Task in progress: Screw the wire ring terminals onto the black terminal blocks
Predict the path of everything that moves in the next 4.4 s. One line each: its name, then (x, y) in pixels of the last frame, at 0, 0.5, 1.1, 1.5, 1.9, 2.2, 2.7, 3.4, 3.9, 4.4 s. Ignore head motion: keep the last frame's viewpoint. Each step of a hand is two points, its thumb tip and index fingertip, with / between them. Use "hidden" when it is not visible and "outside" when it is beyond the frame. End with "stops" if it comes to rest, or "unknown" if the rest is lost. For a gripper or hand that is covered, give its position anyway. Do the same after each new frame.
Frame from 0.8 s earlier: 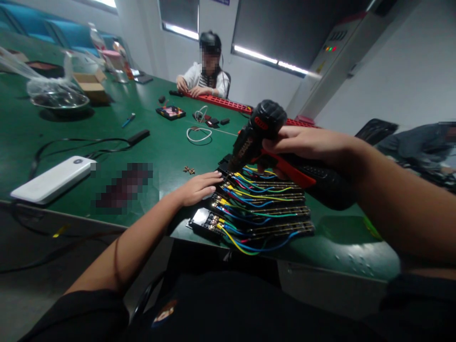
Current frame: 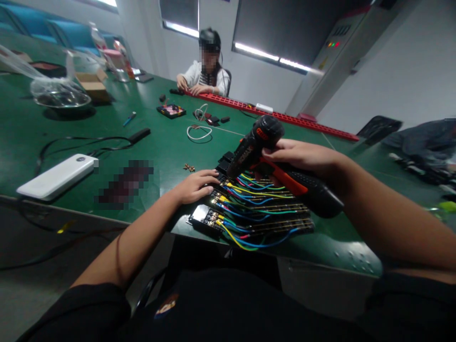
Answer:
black and orange cordless drill: (276, 168) (278, 169) (278, 169) (278, 171) (277, 179) (273, 171) (265, 159) (265, 164) (263, 167) (262, 161)
right hand: (258, 156)/(249, 155) (260, 157)/(250, 155) (261, 158)/(248, 158) (260, 164)/(246, 158) (257, 172)/(241, 161) (252, 162)/(240, 157) (239, 149)/(229, 158) (245, 166)/(233, 167) (244, 169)/(228, 166) (239, 158)/(227, 160)

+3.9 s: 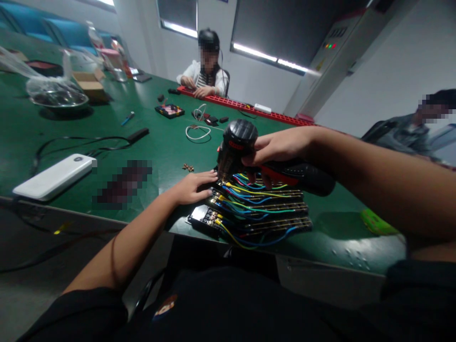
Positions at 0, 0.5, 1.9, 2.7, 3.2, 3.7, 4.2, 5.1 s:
black and orange cordless drill: (262, 165) (260, 160) (266, 163) (302, 163) (326, 194) (346, 221) (313, 185) (279, 185)
left hand: (211, 193)/(220, 180) (211, 192)/(220, 179) (213, 194)/(220, 179) (213, 195)/(220, 177) (208, 210)/(215, 189) (206, 226)/(215, 203) (213, 226)/(217, 198) (222, 228)/(225, 203)
right hand: (244, 168)/(227, 165) (239, 157)/(227, 159) (243, 156)/(230, 160) (293, 152)/(274, 150) unknown

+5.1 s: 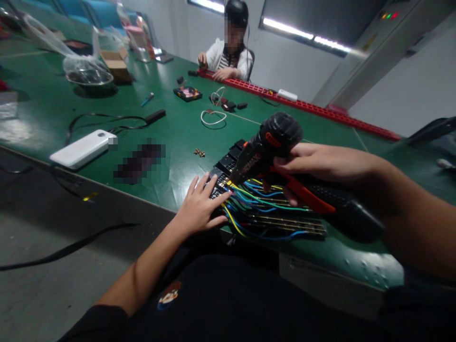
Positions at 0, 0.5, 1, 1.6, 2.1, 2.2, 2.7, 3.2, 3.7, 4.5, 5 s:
black and orange cordless drill: (292, 179) (292, 181) (293, 183) (294, 184) (294, 180) (294, 180) (294, 179) (289, 178) (282, 173) (285, 173) (307, 197)

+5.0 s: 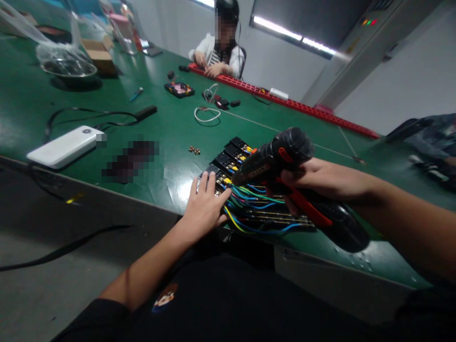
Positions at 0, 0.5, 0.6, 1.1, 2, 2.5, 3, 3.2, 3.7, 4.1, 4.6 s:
black and orange cordless drill: (296, 188) (277, 175) (267, 171) (275, 173) (268, 173) (269, 174) (270, 174) (273, 174) (288, 166) (310, 162) (305, 177)
left hand: (225, 214)/(230, 189) (224, 213)/(228, 189) (224, 213)/(229, 189) (210, 207)/(214, 178) (210, 205)/(212, 176) (210, 205)/(212, 176) (209, 205)/(212, 176) stops
right hand: (276, 179)/(257, 177) (255, 168)/(243, 167) (247, 166)/(236, 166) (253, 172)/(233, 167) (237, 166)/(231, 167) (240, 168)/(237, 171) (241, 163)/(231, 164) (244, 162)/(233, 164) (260, 159)/(247, 160) (291, 159)/(281, 164) (288, 176)/(282, 176)

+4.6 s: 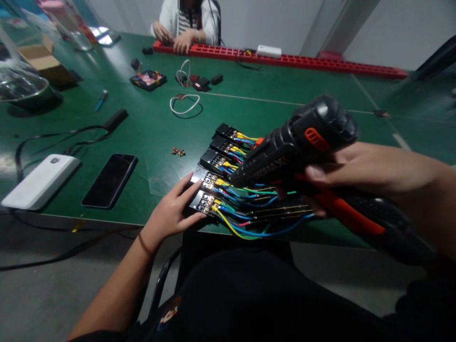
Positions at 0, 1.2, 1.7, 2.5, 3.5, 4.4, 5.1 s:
black and orange cordless drill: (322, 179) (311, 180) (322, 185) (321, 182) (311, 180) (293, 203) (293, 199)
right hand: (294, 183)/(286, 178) (305, 170)/(279, 168) (313, 181)/(291, 181) (319, 185)/(315, 193) (290, 192)/(275, 186) (270, 198)/(252, 195) (275, 197)/(251, 191)

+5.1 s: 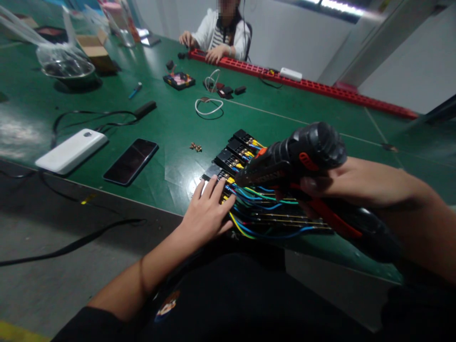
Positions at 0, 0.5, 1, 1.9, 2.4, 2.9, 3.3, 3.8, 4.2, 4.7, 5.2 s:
black and orange cordless drill: (315, 186) (361, 196) (375, 208) (384, 217) (386, 218) (388, 216) stops
left hand: (231, 219)/(235, 195) (231, 221)/(235, 196) (225, 212)/(223, 183) (210, 189)/(209, 169) (209, 188)/(209, 170) (211, 191)/(212, 173) (217, 195)/(220, 182) (228, 215)/(233, 190) (229, 217)/(234, 189) (225, 218)/(233, 191) (226, 218)/(228, 185)
right hand: (295, 189)/(271, 185) (365, 196)/(335, 205) unknown

